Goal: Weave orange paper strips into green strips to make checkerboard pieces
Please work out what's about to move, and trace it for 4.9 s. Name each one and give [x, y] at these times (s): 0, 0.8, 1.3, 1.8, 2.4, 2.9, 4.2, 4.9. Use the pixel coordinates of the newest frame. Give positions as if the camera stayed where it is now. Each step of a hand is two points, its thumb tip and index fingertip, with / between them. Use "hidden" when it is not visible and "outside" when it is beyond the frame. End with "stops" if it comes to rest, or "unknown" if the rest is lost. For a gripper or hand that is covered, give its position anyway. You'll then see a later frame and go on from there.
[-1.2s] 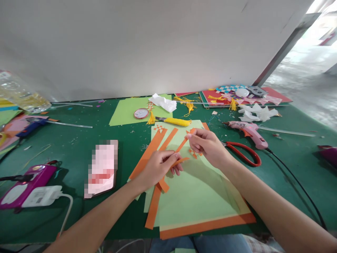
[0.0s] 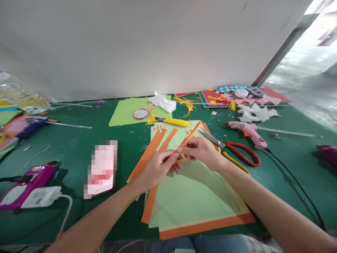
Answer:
narrow folded orange paper strip: [185, 141] [188, 136] [189, 136] [192, 134] [194, 131] [195, 130] [196, 127] [198, 126]
right hand: [176, 149]/[182, 156] [177, 147]/[182, 155] [175, 148]/[180, 155] [176, 145]/[185, 154] stops

